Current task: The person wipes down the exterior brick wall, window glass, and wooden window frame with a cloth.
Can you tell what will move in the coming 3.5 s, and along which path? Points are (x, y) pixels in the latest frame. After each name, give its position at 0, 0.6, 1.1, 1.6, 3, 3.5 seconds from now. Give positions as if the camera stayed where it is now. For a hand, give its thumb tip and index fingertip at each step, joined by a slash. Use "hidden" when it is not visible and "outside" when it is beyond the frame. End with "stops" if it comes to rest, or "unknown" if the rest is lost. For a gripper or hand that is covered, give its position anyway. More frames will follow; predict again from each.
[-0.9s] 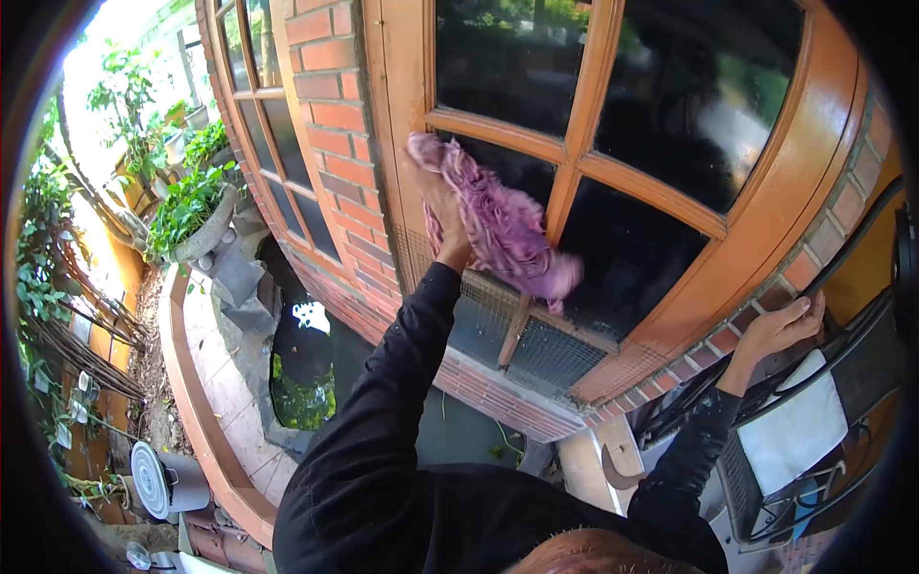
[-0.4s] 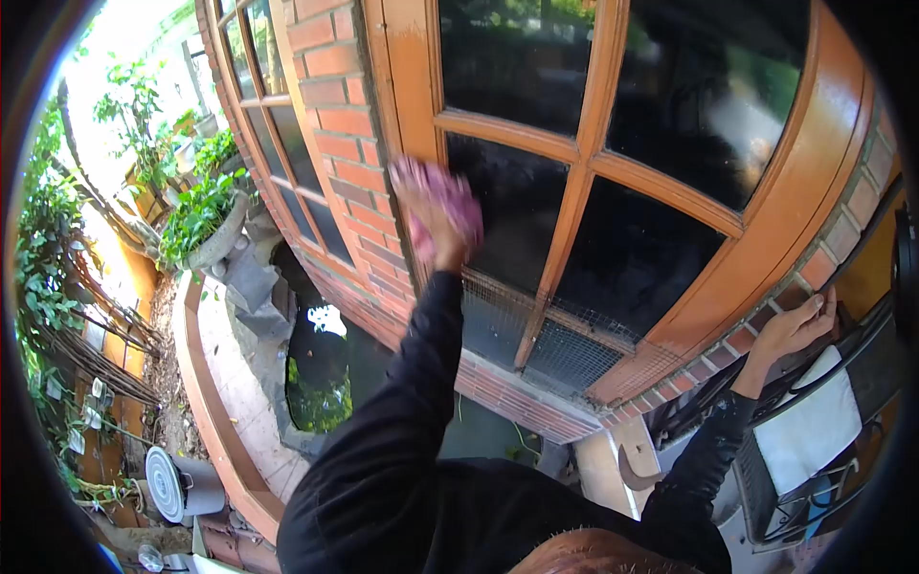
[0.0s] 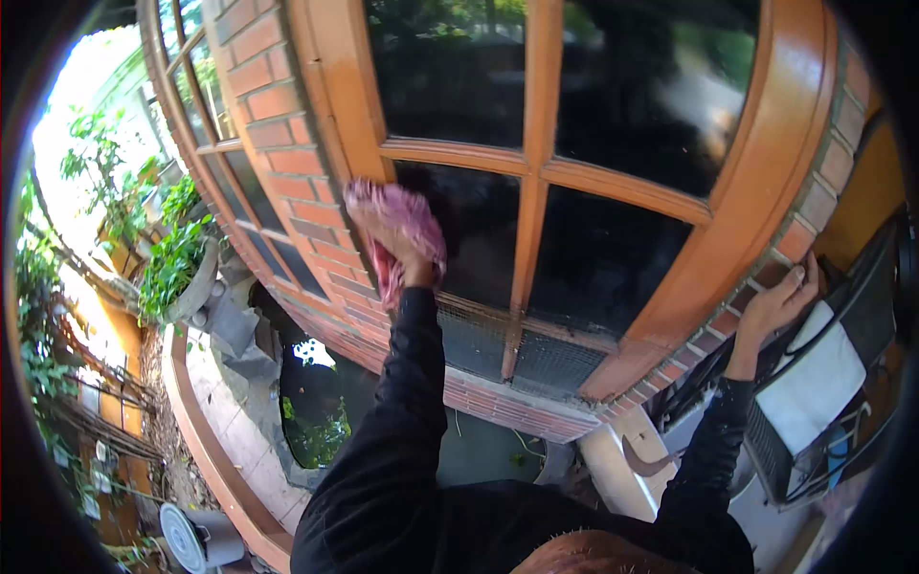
pink-purple cloth: (402, 230) (625, 355) (792, 304) (770, 306) (690, 370) (743, 326)
left hand: (382, 209)/(350, 197) (626, 332)/(622, 302) (772, 343)/(782, 296) (782, 325)/(784, 252) (786, 321)/(779, 260) (793, 313)/(787, 256)
right hand: (800, 268)/(809, 255) (738, 365)/(759, 334) (778, 314)/(789, 295) (773, 297)/(787, 278) (680, 368)/(686, 363) (733, 319)/(727, 315)

